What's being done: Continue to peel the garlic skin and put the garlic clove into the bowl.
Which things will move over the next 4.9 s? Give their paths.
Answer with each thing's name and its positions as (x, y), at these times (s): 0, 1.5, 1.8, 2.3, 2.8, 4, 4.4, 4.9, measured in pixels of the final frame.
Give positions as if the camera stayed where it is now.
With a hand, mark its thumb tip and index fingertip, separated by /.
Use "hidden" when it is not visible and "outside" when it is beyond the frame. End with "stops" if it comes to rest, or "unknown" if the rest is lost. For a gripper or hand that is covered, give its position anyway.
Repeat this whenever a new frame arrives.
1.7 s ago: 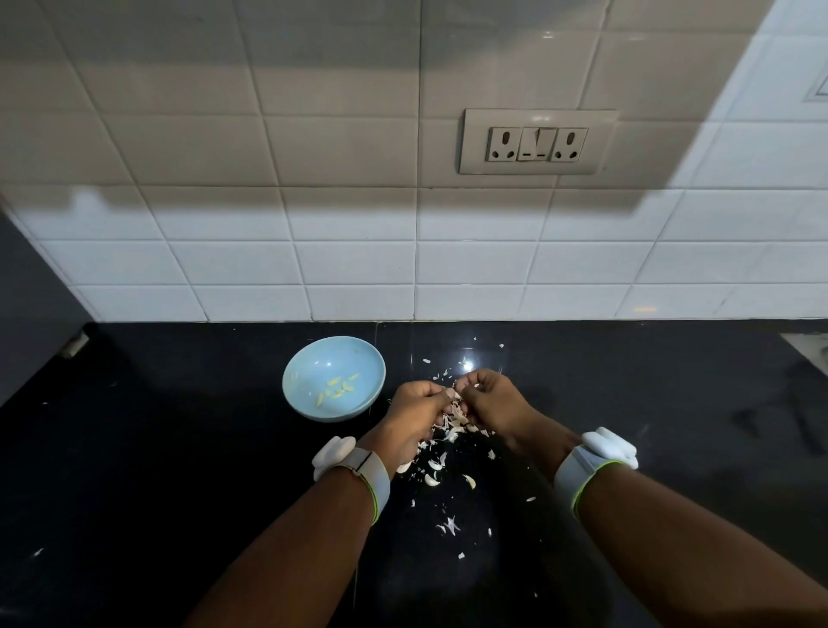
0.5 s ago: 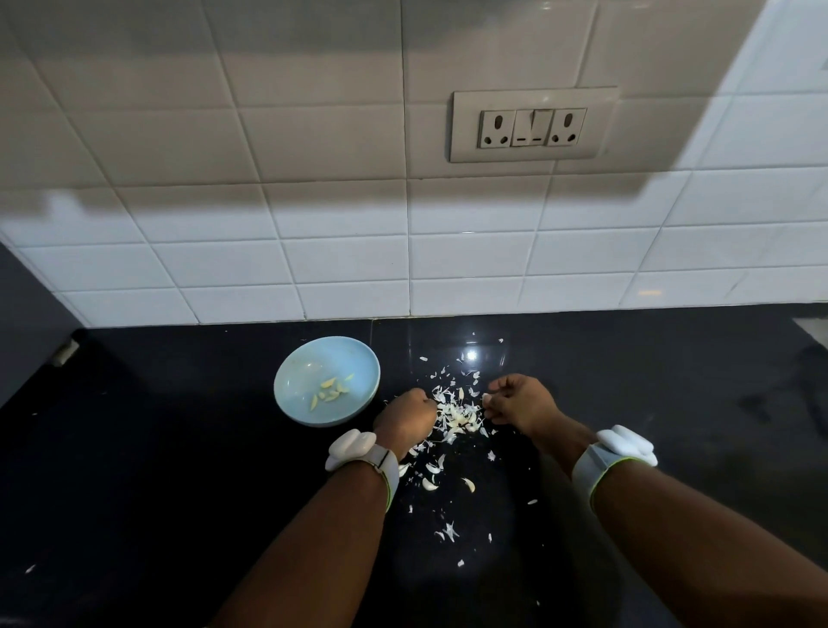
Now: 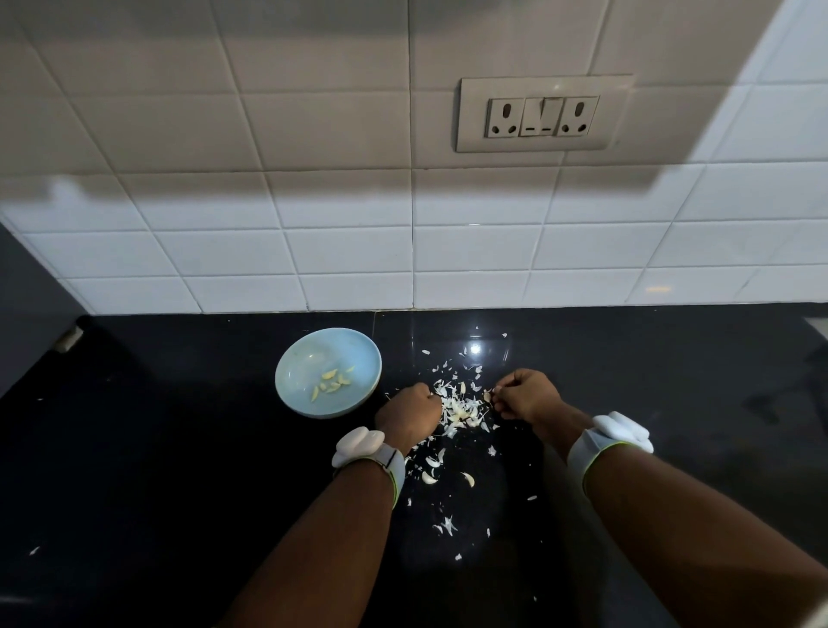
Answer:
garlic clove: (461, 373) (447, 379) (444, 381) (438, 383) (464, 372) (465, 359) (485, 346) (468, 359)
left hand: (430, 396)/(428, 408) (444, 382)/(448, 387) (437, 380)/(443, 384) (431, 378)/(440, 388) (435, 386)/(441, 400) (465, 359)/(460, 364) (452, 366)/(459, 373) (458, 368)/(461, 363)
right hand: (500, 392)/(499, 393) (453, 387)/(442, 384) (447, 386)/(437, 382) (442, 391)/(430, 385) (466, 375)/(459, 372) (467, 364)/(467, 359) (487, 354)/(480, 351) (479, 369)/(464, 362)

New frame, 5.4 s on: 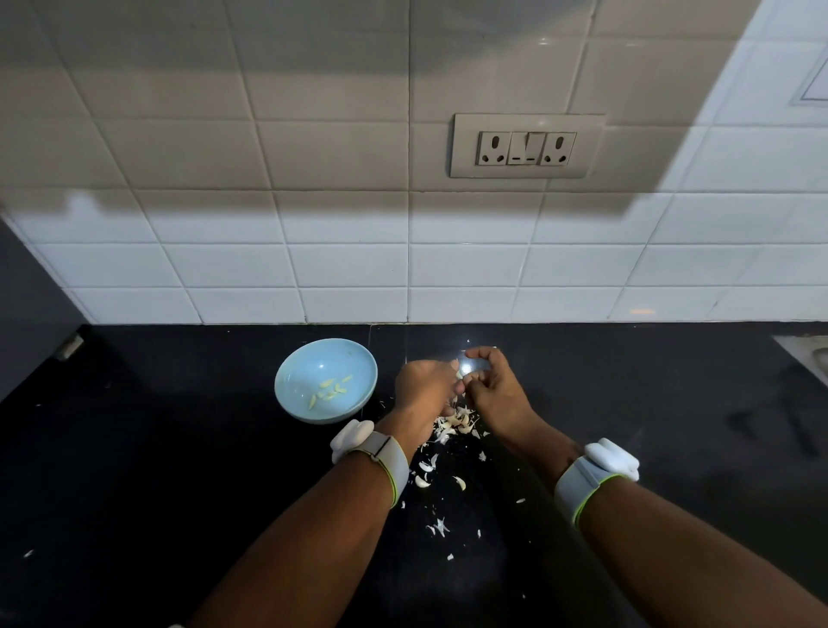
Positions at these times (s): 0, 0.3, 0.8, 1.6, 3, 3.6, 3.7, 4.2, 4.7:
garlic clove: (458, 373) (452, 364) (453, 363) (451, 359) (457, 359) (461, 357) (463, 357) (451, 363) (443, 364)
left hand: (453, 365)/(460, 378) (443, 360)/(455, 366) (443, 357)/(456, 367) (442, 360)/(450, 370) (450, 360)/(451, 364) (459, 354)/(454, 358) (462, 356)/(455, 356) (446, 357)/(448, 362) (438, 354)/(442, 363)
right hand: (470, 379)/(467, 359) (470, 387)/(476, 369) (457, 365)/(451, 381) (461, 361)/(451, 372) (468, 362)/(474, 374) (468, 360)/(471, 376) (469, 360)/(473, 375) (483, 361)/(486, 374) (448, 365)/(445, 366)

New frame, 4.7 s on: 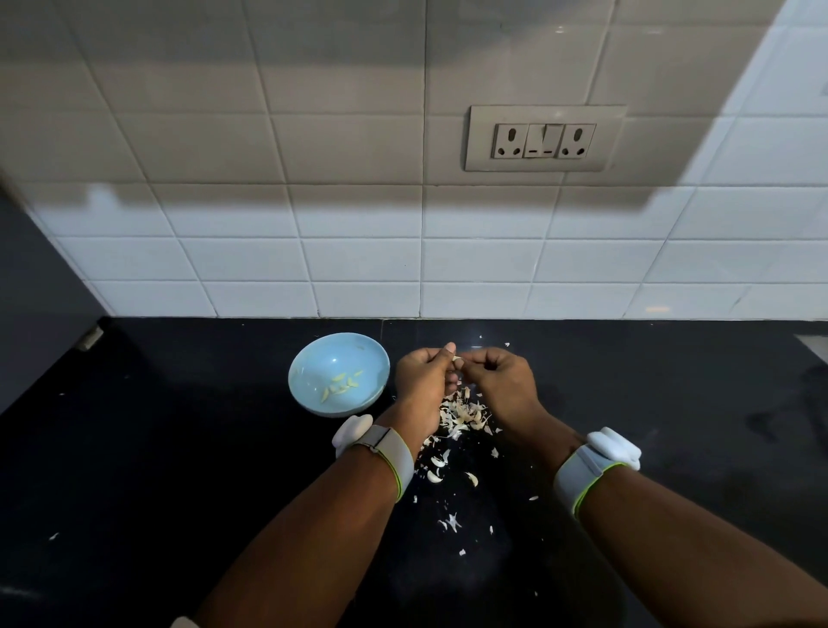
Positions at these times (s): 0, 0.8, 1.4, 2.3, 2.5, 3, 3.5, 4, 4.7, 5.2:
garlic clove: (457, 360) (378, 373) hidden hidden hidden hidden hidden hidden hidden hidden
garlic clove: (433, 478) (433, 478) (433, 478) (449, 388) (448, 381) (444, 386) hidden hidden hidden (459, 375)
left hand: (451, 349)/(456, 359) (316, 334)/(342, 367) (388, 341)/(402, 379) (442, 380)/(445, 395) (445, 381)/(448, 391) (442, 382)/(442, 400) (447, 376)/(444, 394) (447, 372)/(451, 388) (443, 374)/(447, 380) (455, 373)/(457, 378)
right hand: (462, 361)/(459, 361) (383, 368)/(377, 379) (426, 471)/(442, 466) (454, 400)/(451, 394) (454, 392)/(449, 392) (488, 388)/(486, 395) (484, 390)/(481, 396) (484, 389)/(487, 394) (472, 381)/(471, 392) (465, 377)/(458, 378)

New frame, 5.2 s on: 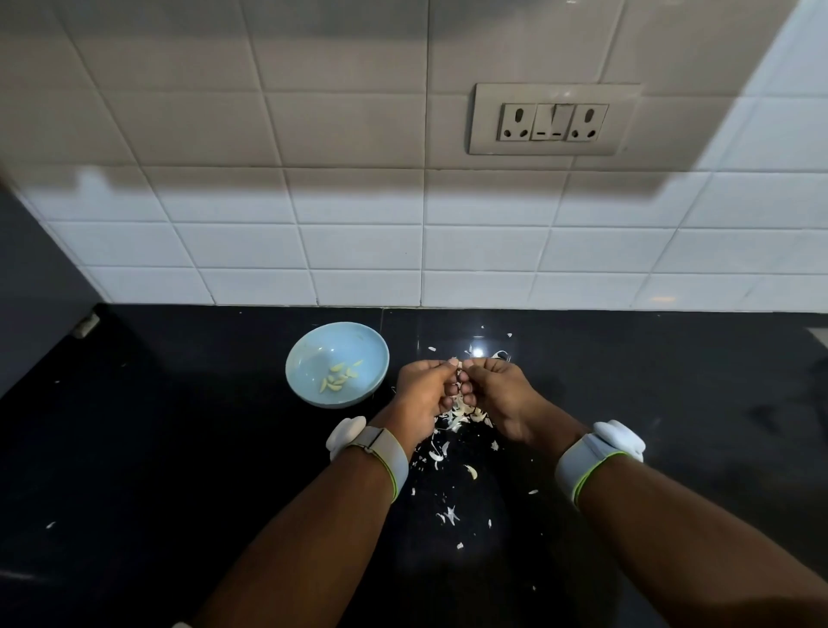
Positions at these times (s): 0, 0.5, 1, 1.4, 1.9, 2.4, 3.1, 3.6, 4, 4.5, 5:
garlic clove: (459, 366) (463, 369) (461, 360) (459, 352) (482, 342) (470, 347) stops
left hand: (455, 364)/(457, 370) (459, 364)/(459, 367) (457, 361)/(461, 362) (454, 356)/(458, 359) (441, 366)/(448, 370) (450, 343)/(449, 372) (461, 346)/(466, 352) (456, 352)/(456, 363) (455, 359)/(457, 363) (463, 347)/(468, 352) (466, 350)/(472, 350)
right hand: (465, 369)/(457, 370) (468, 369)/(458, 369) (466, 362)/(459, 358) (465, 355)/(456, 352) (483, 347)/(474, 340) (476, 351)/(469, 347) (472, 348)/(462, 347) (480, 347)/(472, 342) (480, 347)/(475, 345) (475, 349)/(469, 351) (482, 349)/(472, 356)

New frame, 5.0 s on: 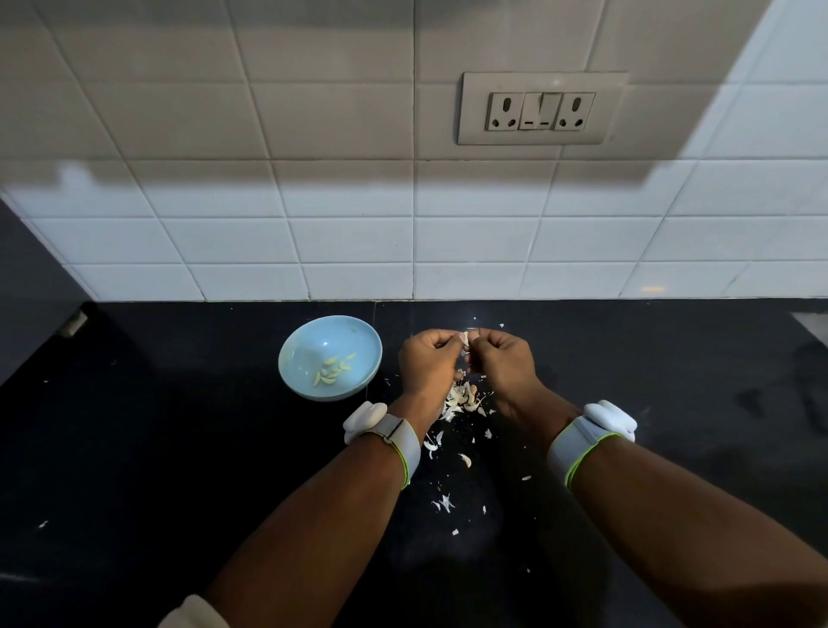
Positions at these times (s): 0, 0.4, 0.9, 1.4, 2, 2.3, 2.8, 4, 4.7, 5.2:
left hand: (458, 340)/(465, 340) (467, 338)/(473, 340) (454, 331)/(460, 331) (458, 334)/(470, 332) (460, 339)/(468, 346) (461, 344)/(466, 353) (462, 325)/(471, 339) (462, 339)/(450, 364) (468, 336)/(470, 342) (467, 341)/(470, 342)

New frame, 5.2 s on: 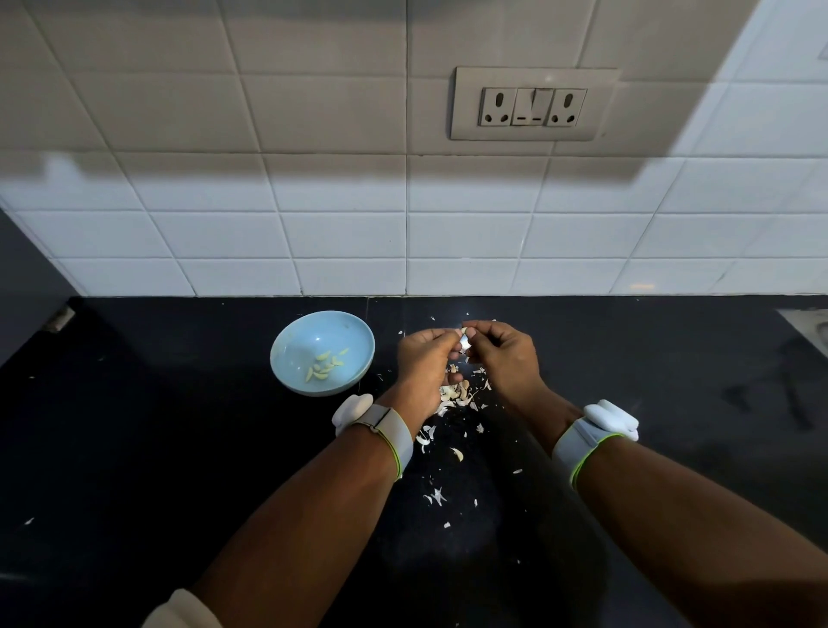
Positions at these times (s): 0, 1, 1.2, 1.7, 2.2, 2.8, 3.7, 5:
garlic clove: (463, 337) (468, 323) (480, 319) (468, 326) stops
left hand: (459, 336)/(462, 336) (454, 333)/(463, 335) (439, 339)/(450, 343) (460, 321)/(469, 333) (467, 326)/(468, 330) (460, 324)/(462, 326) (449, 323)/(457, 334) (460, 315)/(469, 335)
right hand: (471, 331)/(464, 327) (475, 324)/(467, 318) (482, 321)/(476, 313) (473, 326)/(462, 320) (475, 322)/(465, 327) (471, 318)/(463, 322) (478, 316)/(473, 330) (473, 315)/(464, 332)

